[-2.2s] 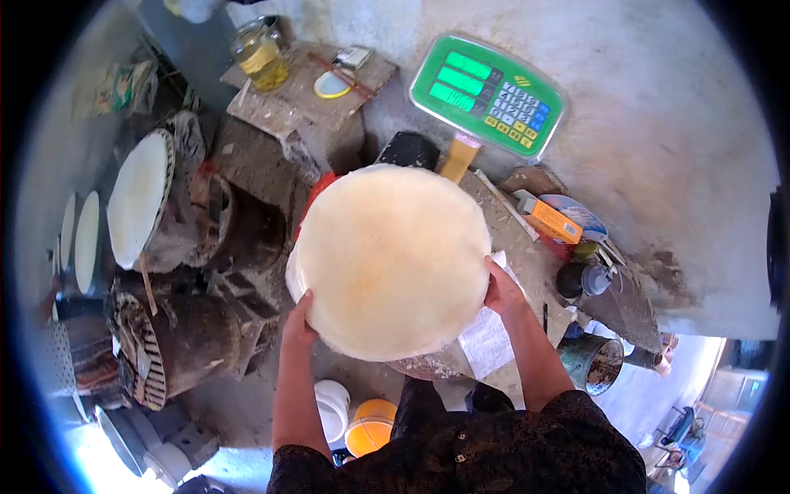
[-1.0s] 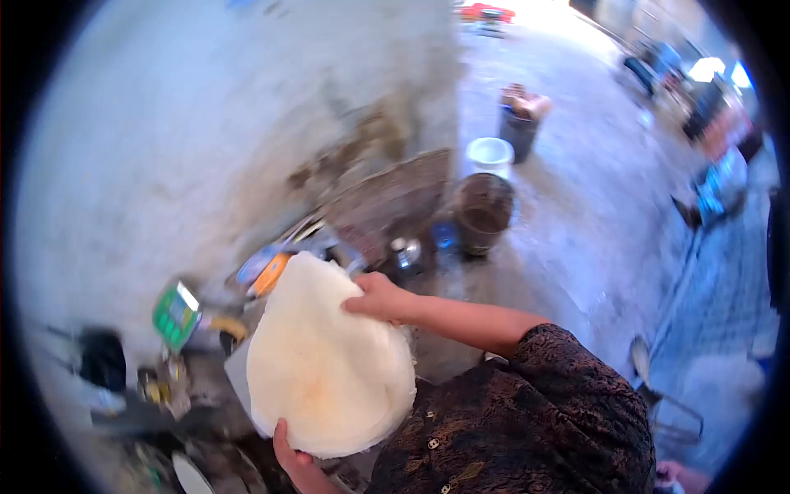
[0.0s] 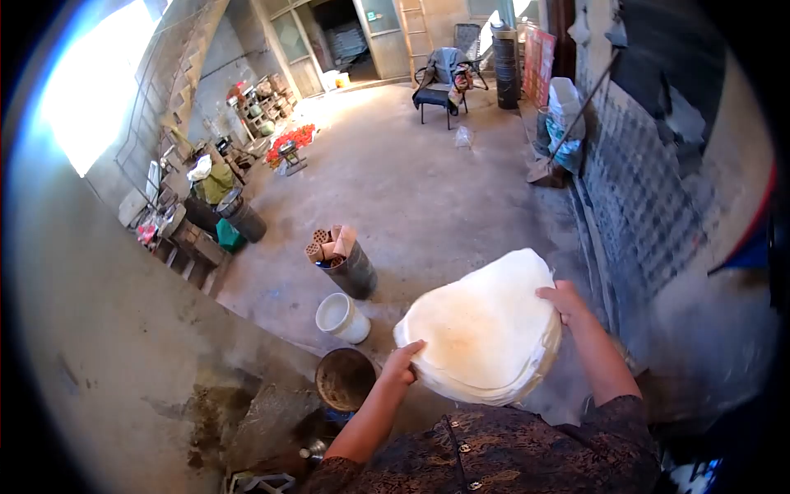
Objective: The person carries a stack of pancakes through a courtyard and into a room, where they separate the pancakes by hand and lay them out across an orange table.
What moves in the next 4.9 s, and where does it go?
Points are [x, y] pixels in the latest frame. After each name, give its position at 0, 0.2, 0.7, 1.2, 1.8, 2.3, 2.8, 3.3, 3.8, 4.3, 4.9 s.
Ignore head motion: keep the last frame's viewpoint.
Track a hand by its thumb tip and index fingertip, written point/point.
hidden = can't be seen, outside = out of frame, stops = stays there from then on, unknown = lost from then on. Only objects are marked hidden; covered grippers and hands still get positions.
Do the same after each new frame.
large stack of pancakes: [481, 329] [492, 280] [455, 183] [431, 146] [393, 115] [376, 99] [366, 86] [356, 80] [349, 73] [343, 69] [344, 64]
left hand: [422, 341]/[425, 339] [437, 290]/[440, 294] [414, 189]/[419, 195] [401, 153]/[403, 158] [371, 122]/[373, 126] [359, 105]/[360, 110] [352, 91]/[353, 95] [344, 84]/[345, 87] [339, 77]/[340, 79] [334, 74]/[334, 76] [336, 67]/[337, 69]
right hand: [537, 292]/[534, 289] [539, 241]/[537, 241] [494, 157]/[495, 159] [455, 125]/[456, 128] [411, 102]/[412, 104] [388, 87]/[389, 89] [377, 77]/[378, 79] [365, 72]/[365, 74] [358, 66]/[359, 68] [349, 62]/[350, 64] [351, 58]/[352, 59]

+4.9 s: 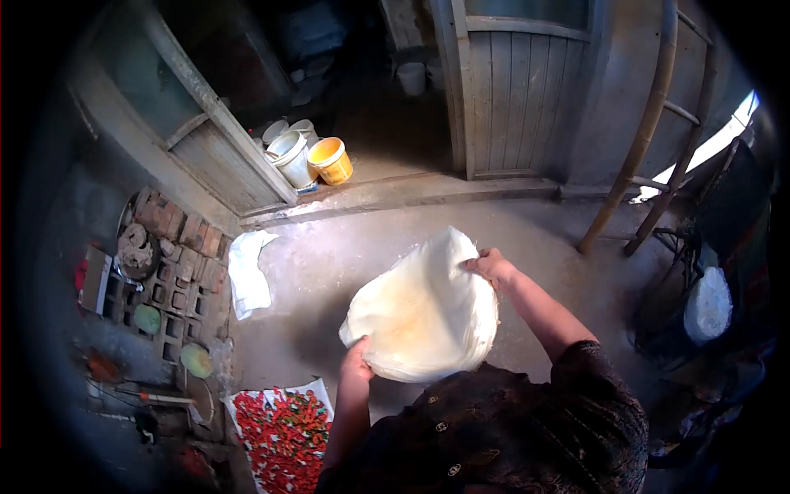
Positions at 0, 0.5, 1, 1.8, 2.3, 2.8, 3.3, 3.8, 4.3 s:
large stack of pancakes: [422, 311] [362, 205] [376, 133] [406, 84] [448, 55] [501, 44] [556, 55] [588, 49] [619, 54]
left hand: [368, 337]/[371, 333] [313, 213]/[320, 215] [338, 123]/[340, 129] [373, 71]/[375, 78] [426, 30]/[429, 35] [481, 22]/[484, 25] [542, 32]/[543, 37] [575, 26]/[576, 29] [611, 32]/[611, 36]
right hand: [462, 265]/[468, 265] [376, 152]/[386, 156] [395, 95]/[402, 99] [422, 54]/[429, 58] [462, 34]/[465, 40] [511, 25]/[513, 29] [569, 37]/[571, 41] [601, 36]/[602, 39] [631, 45]/[632, 47]

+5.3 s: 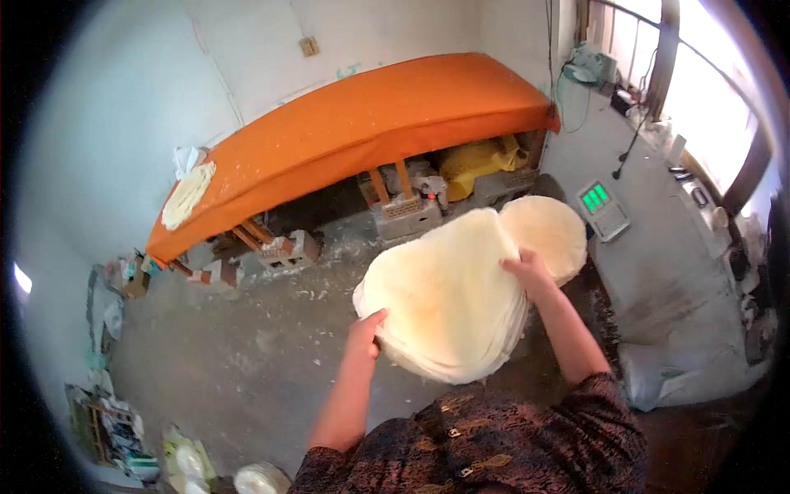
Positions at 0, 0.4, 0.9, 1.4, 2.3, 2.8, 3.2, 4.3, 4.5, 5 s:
large stack of pancakes: [444, 298] [379, 196] [348, 130] [357, 124] stops
thin batch of pancakes: hidden hidden hidden hidden [343, 111] [343, 111] [341, 110] [393, 51] [440, 43] [448, 60]
left hand: [385, 310]/[384, 306] [322, 206]/[323, 209] [307, 121]/[305, 127] [328, 145]/[335, 152] [320, 192]/[325, 197] [319, 193]/[324, 198] [317, 194]/[322, 199] [354, 212]/[352, 216] [365, 201]/[364, 205] [364, 222]/[360, 225]
right hand: [503, 261]/[501, 260] [400, 138]/[402, 141] [363, 77]/[365, 81] [378, 80]/[383, 78] [344, 125]/[341, 116] [340, 126]/[336, 117] [342, 121]/[335, 116] [409, 31]/[412, 33] [456, 35]/[460, 38] [411, 81]/[415, 81]

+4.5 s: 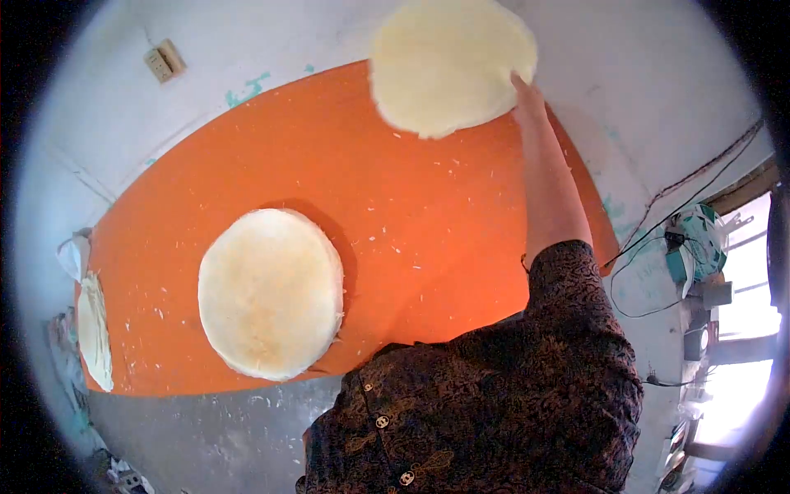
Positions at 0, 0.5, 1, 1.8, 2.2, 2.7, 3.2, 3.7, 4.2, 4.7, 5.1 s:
thin batch of pancakes: [452, 64] [465, 102] stops
thin batch of pancakes: hidden hidden [239, 325] [245, 315] [243, 296] [511, 170] [535, 211] stops
left hand: [326, 417]/[325, 420] [325, 415]/[321, 417] [303, 428]/[306, 427] [295, 430]/[297, 430] [304, 435]/[301, 433] [300, 418]/[297, 414] [315, 417]/[313, 411] [287, 430]/[290, 427] [234, 412]/[242, 409] [234, 378]/[237, 365] [231, 369]/[233, 368]
right hand: [511, 73]/[512, 74] [383, 215]/[390, 202] [260, 380]/[234, 354] [250, 358]/[235, 344] [234, 313]/[245, 309] [570, 219]/[567, 210] [436, 266]/[449, 247] [242, 376]/[227, 350] [236, 365]/[246, 357] [239, 360]/[246, 356] [239, 370]/[245, 358]

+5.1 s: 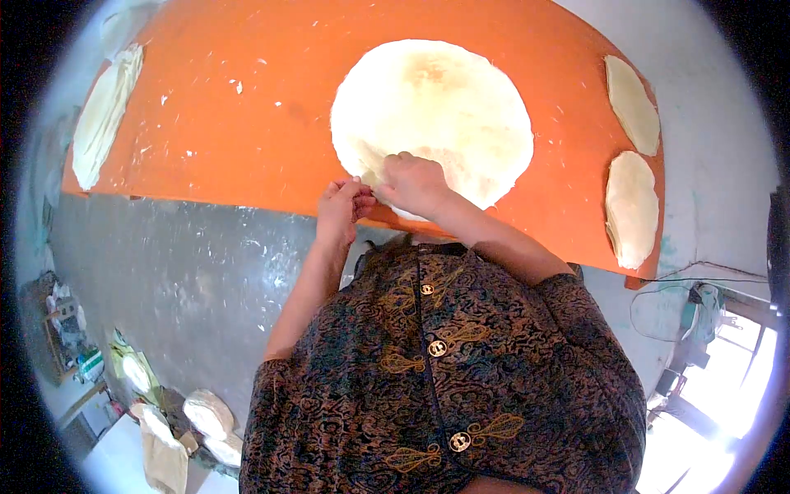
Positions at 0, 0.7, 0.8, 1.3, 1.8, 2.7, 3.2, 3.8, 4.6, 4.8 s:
large stack of pancakes: [432, 128] [432, 128] [432, 128] [432, 128] [432, 128] [384, 98] [323, 96] [309, 102] stops
thin batch of pancakes: [432, 126] [432, 124] [433, 124] [445, 92] [589, 19] [561, 38] stops
left hand: [358, 180]/[357, 181] [365, 170]/[367, 173] [365, 172]/[368, 173] [367, 173]/[367, 173] [382, 169]/[376, 171] [321, 98]/[314, 92] [244, 131]/[264, 128] [230, 129]/[253, 129] [241, 122]/[257, 128] [239, 123]/[258, 121]
right hand: [386, 184]/[396, 174] [390, 180]/[398, 167] [390, 180]/[398, 172] [481, 38]/[479, 37] [640, 59]/[639, 60] [470, 133]/[477, 135] [480, 103]/[476, 109] [596, 64]/[607, 66] [584, 94]/[583, 88] [584, 95]/[584, 92]

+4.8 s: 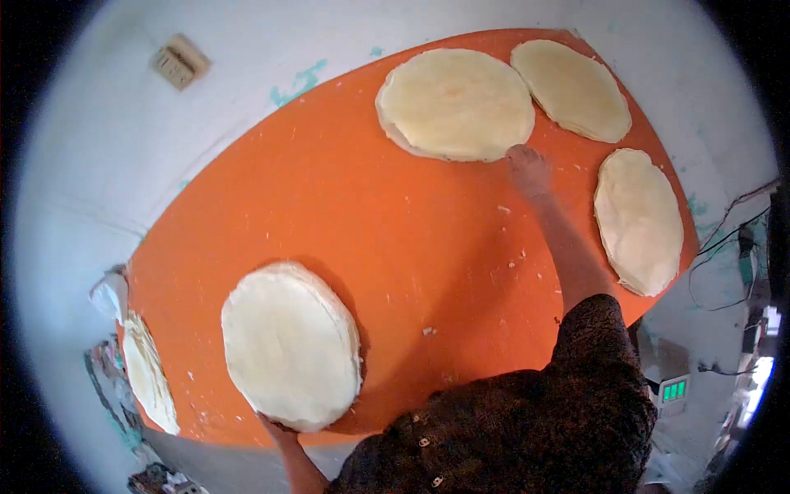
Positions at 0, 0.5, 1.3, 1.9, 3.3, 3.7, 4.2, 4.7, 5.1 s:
large stack of pancakes: [291, 346] [296, 345] [278, 358] [276, 362] [279, 359] [290, 354] [294, 345] [289, 352] [278, 362]
thin batch of pancakes: hidden hidden [262, 367] [263, 370] [265, 368] [244, 374] [503, 274] [470, 319] [470, 319]
right hand: [516, 163]/[514, 157] [318, 360]/[318, 350] [264, 414]/[265, 403] [268, 419]/[271, 409] [268, 414]/[276, 408] [239, 383]/[247, 381] [562, 334]/[565, 329] [288, 413]/[285, 396] [270, 423]/[272, 408]

